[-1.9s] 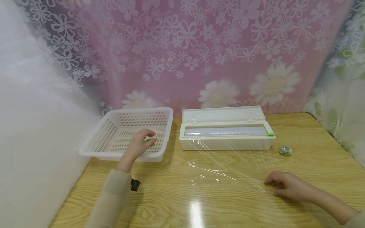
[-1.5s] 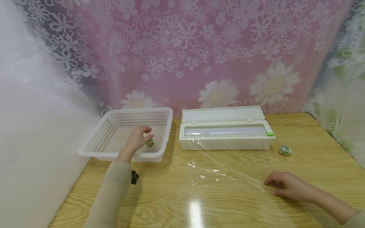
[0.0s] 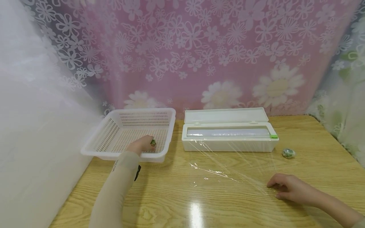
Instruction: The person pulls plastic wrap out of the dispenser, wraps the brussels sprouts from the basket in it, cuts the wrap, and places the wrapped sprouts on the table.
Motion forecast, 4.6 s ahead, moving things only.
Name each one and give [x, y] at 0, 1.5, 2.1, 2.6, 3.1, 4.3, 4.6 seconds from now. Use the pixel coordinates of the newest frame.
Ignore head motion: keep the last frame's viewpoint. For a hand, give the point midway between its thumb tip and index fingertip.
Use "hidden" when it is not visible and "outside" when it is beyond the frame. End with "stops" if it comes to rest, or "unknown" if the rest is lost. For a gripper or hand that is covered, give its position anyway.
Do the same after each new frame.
green brussels sprout: [153, 142] [174, 127] [212, 148] [231, 173] [232, 178] stops
left hand: [159, 143] [181, 129] [216, 150] [234, 176] [236, 181] stops

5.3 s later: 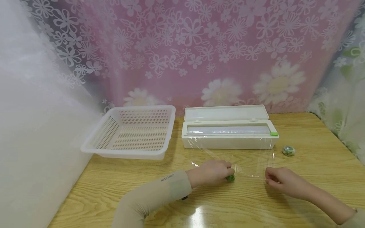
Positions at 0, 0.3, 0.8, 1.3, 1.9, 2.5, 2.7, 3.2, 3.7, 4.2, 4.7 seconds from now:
green brussels sprout: [230, 177] [230, 176] [229, 173] [229, 170] [229, 169] [232, 169] [232, 167] [230, 165] [228, 163] stops
sheet of clear plastic wrap: [237, 162] [236, 163] [236, 162] [234, 160] [234, 158] [235, 158] [234, 158] [232, 156] [230, 155] [229, 152] [230, 151]
left hand: [231, 179] [231, 177] [232, 172] [232, 168] [232, 163] [235, 169] [234, 168] [233, 165] [232, 164] [231, 163] [225, 164]
right hand: [270, 180] [268, 180] [259, 172] [240, 177] [238, 172] [239, 169] [239, 166] [236, 165] [234, 166] [232, 167] [232, 162]

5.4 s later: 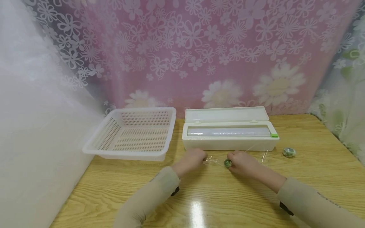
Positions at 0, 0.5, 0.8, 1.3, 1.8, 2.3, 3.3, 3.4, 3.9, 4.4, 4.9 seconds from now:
green brussels sprout: [228, 163] [229, 163] [229, 162] [229, 161] [230, 160] [231, 160] [231, 159] stops
sheet of clear plastic wrap: [224, 160] [222, 160] [224, 160] [229, 159] [230, 160] [237, 161] [241, 159] stops
left hand: [206, 161] [200, 161] [218, 159] [231, 161] [235, 162] [233, 164] [234, 162] [234, 161] [233, 159] [234, 159] [236, 157]
right hand: [234, 164] [234, 164] [233, 163] [231, 161] [233, 159] [248, 169] [262, 163] [262, 164] [264, 152] [271, 132] [270, 133]

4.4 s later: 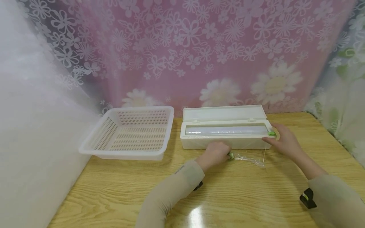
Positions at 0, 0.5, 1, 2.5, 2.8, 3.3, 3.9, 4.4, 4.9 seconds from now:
sheet of clear plastic wrap: [240, 157] [242, 156] [249, 158] stops
green slide cutter: [272, 134] [272, 134] [272, 134] [272, 135] [271, 135] [270, 135] [268, 135] [267, 135] [259, 135]
left hand: [232, 158] [234, 156] [250, 142] [274, 135] [272, 136] [271, 137] [269, 137] [268, 137] [261, 136]

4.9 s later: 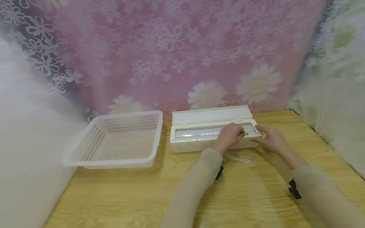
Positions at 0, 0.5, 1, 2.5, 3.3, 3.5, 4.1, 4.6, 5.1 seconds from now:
green slide cutter: [246, 134] [240, 134] [233, 134] [216, 135] [204, 136] [199, 137] [195, 137] stops
left hand: [248, 135] [242, 135] [236, 135] [218, 136] [205, 138] [201, 138] [197, 138] [197, 137] [202, 136]

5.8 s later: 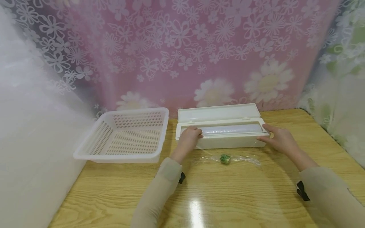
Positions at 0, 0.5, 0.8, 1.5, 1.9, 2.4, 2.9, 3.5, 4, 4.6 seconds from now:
left hand: [207, 136] [206, 136] [199, 136] [193, 136] [187, 132] [187, 134] [185, 133] [187, 131] [216, 140] [224, 157]
right hand: [263, 132] [263, 132] [263, 132] [263, 131] [263, 132] [263, 131] [263, 132] [265, 130] [239, 144] [229, 159]

